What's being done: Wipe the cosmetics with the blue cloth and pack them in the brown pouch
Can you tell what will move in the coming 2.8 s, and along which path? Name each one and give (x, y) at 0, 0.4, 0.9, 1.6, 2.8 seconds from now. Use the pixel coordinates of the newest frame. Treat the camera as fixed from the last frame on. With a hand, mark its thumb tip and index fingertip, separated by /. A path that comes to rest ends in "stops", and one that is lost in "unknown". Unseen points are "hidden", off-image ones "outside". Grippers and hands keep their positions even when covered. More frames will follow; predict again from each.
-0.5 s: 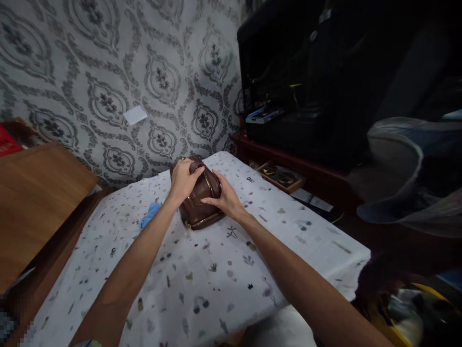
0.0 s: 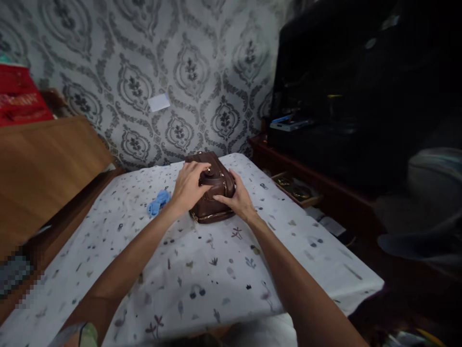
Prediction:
left hand: (208, 180)/(211, 171) (196, 182)/(200, 184) (199, 191)/(203, 192) (206, 217)/(215, 204) (206, 217)/(216, 203)
right hand: (213, 196)/(228, 169) (212, 197)/(226, 170) (212, 197)/(226, 170) (223, 182)/(222, 176) (223, 185)/(222, 183)

